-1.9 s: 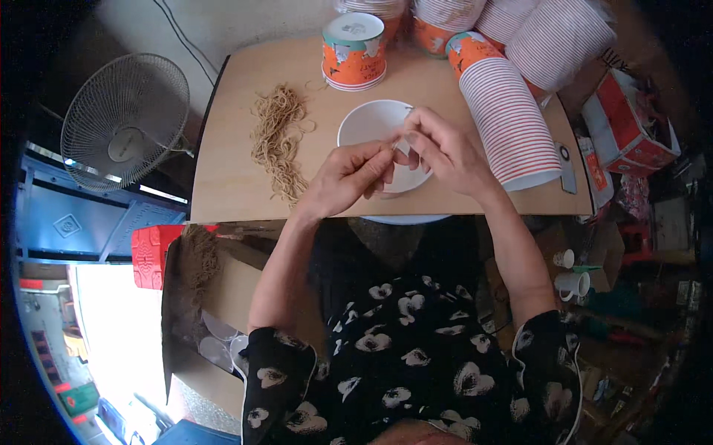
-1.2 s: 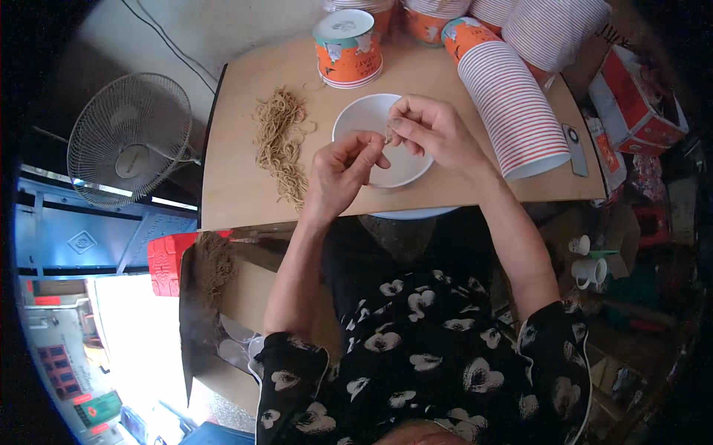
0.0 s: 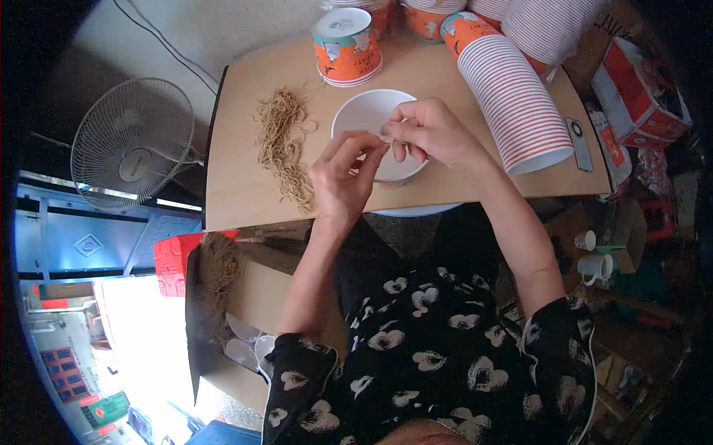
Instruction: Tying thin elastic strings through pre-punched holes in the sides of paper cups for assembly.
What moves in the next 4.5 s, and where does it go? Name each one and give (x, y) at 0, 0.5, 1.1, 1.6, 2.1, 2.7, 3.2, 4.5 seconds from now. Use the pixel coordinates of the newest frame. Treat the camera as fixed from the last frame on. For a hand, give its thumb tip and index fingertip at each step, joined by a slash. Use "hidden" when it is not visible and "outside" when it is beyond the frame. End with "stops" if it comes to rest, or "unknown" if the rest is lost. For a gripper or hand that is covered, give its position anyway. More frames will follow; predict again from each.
thin tan string: (387, 140) (392, 136) (397, 140) (400, 141) (399, 142) (397, 156) (400, 151) (400, 149)
left hand: (381, 149)/(379, 141) (372, 148)/(375, 145) (380, 153)/(383, 147) (393, 160)/(393, 151) (389, 157)/(391, 151) (388, 156)/(387, 151) (389, 158)/(387, 155) (390, 155)/(390, 145)
right hand: (390, 130)/(389, 137) (392, 163)/(393, 146) (399, 155)/(399, 150) (405, 148)/(402, 150) (408, 136)/(402, 132) (402, 153)/(392, 149) (409, 145)/(403, 146) (408, 146)/(405, 148)

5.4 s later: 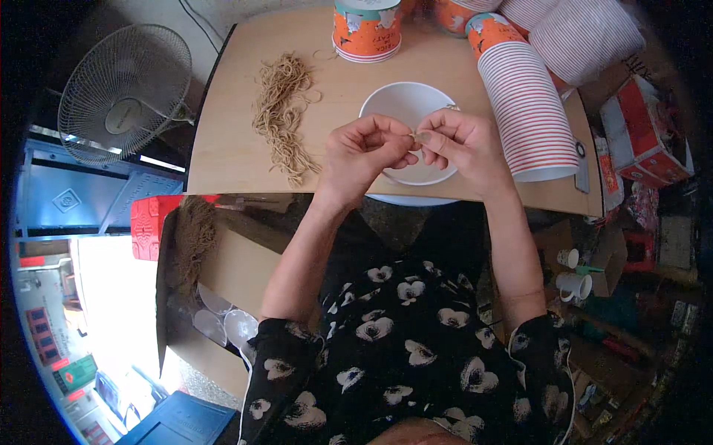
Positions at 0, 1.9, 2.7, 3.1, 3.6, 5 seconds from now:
thin tan string: (413, 136) (421, 137) (420, 138) (415, 141) (421, 152) (488, 108)
left hand: (405, 139)/(407, 133) (406, 142)/(406, 134) (401, 144)/(403, 121) (400, 154)/(403, 114) (404, 149)/(405, 145) (391, 171)/(393, 165)
right hand: (423, 134)/(419, 136) (431, 134)/(423, 132) (431, 135)/(424, 132) (431, 130)/(424, 129) (427, 148)/(425, 129) (517, 109)/(510, 106)

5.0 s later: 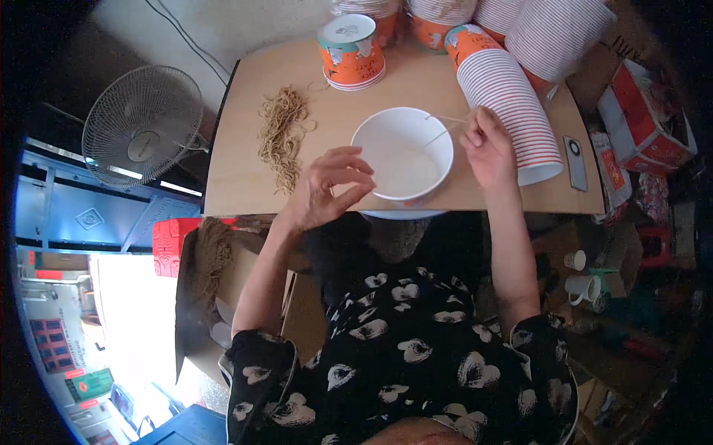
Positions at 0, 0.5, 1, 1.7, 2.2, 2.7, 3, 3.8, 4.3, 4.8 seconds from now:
orange Halloween paper cup: (402, 155) (422, 141) (358, 20) (368, 56) (366, 68) (364, 51) stops
orange Halloween paper cup: hidden hidden hidden hidden hidden hidden (531, 176) (558, 217) (395, 133) (392, 137)
thin tan string: (455, 121) (451, 71) hidden hidden hidden hidden hidden hidden hidden hidden
short stack of orange paper cups: (352, 53) (352, 53) (352, 53) (364, 86) (365, 92) (365, 72) stops
left hand: (368, 189)/(370, 184) (380, 133)/(383, 126) (308, 30)/(310, 30) (328, 68)/(336, 64) (369, 109)/(334, 82) (411, 116)/(402, 101) (518, 161)/(518, 151) (508, 173)/(507, 162) (333, 218)/(327, 208) (318, 214)/(317, 212)
right hand: (482, 117)/(476, 116) (458, 52)/(453, 52) outside (355, 13)/(355, 23) (366, 28)/(366, 34) (463, 178)/(458, 180) (540, 171)/(529, 164) (576, 245)/(575, 238) (394, 177)/(392, 168) (334, 210)/(327, 199)

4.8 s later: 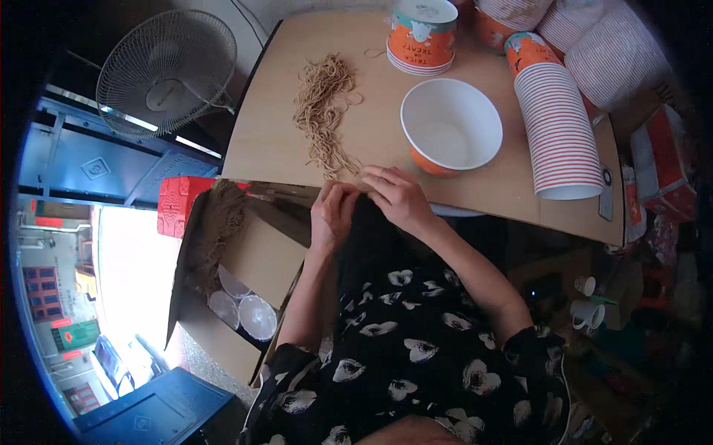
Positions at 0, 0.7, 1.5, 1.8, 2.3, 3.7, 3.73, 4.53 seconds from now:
orange Halloween paper cup: (450, 127) (450, 127) (455, 122) (435, 121) (431, 128) (439, 124) (439, 123) (443, 128)
thin tan string: (356, 172) (396, 225) (465, 229) (471, 208) (459, 209) (455, 164) (454, 164) (448, 167)
left hand: (354, 193)/(353, 190) (345, 134)/(341, 111) (457, 168)/(465, 155) (423, 161)/(428, 155) (457, 214)/(456, 204) (431, 160)/(431, 153) (431, 160)/(431, 153) (444, 174)/(443, 168)
right hand: (373, 192)/(368, 178) (453, 319)/(455, 318) (472, 236)/(472, 233) (476, 214)/(474, 213) (463, 214)/(466, 210) (459, 181)/(465, 178) (458, 180)/(464, 176) (452, 184)/(457, 178)

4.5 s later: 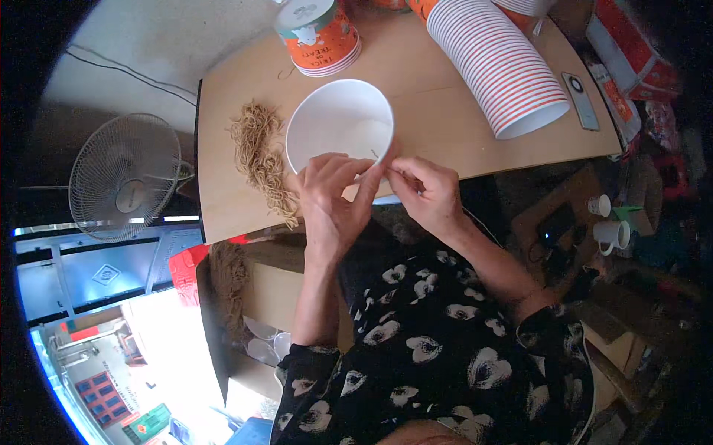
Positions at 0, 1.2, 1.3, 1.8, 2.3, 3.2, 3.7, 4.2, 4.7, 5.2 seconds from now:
thin tan string: (379, 159) (416, 146) (414, 144) (430, 138) (443, 131) (433, 131) (417, 140) (407, 146) (407, 139) (405, 139)
left hand: (374, 170)/(370, 164) (378, 165)/(372, 152) (376, 158)/(371, 142) (423, 122)/(436, 148) (428, 131)/(431, 134) (417, 143)/(422, 146) (411, 158)/(410, 149) (403, 158)/(398, 148) (383, 146)/(383, 147) (392, 145)/(400, 139)
right hand: (390, 174)/(392, 166) (451, 132)/(449, 131) (450, 132)/(448, 132) (448, 122)/(446, 123) (459, 114)/(445, 116) (448, 119)/(449, 124) (422, 133)/(418, 137) (410, 137)/(407, 143) (421, 120)/(415, 122) (413, 158)/(415, 141)

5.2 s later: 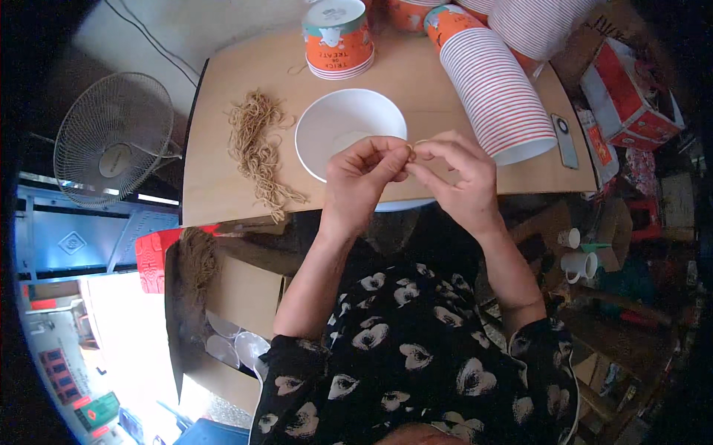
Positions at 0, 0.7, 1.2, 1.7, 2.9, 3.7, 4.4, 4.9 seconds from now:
thin tan string: (413, 148) (417, 148) (418, 153) (415, 161) (423, 170) stops
left hand: (402, 151)/(407, 147) (405, 154)/(407, 148) (411, 157)/(413, 152) (419, 166)/(417, 157) (415, 176)/(413, 168) stops
right hand: (417, 166)/(423, 151) (421, 160)/(424, 151) (426, 158)/(425, 155) (434, 155)/(429, 159) (431, 164)/(427, 162) (435, 167)/(429, 170) (432, 171)/(428, 173) (428, 168)/(425, 170)

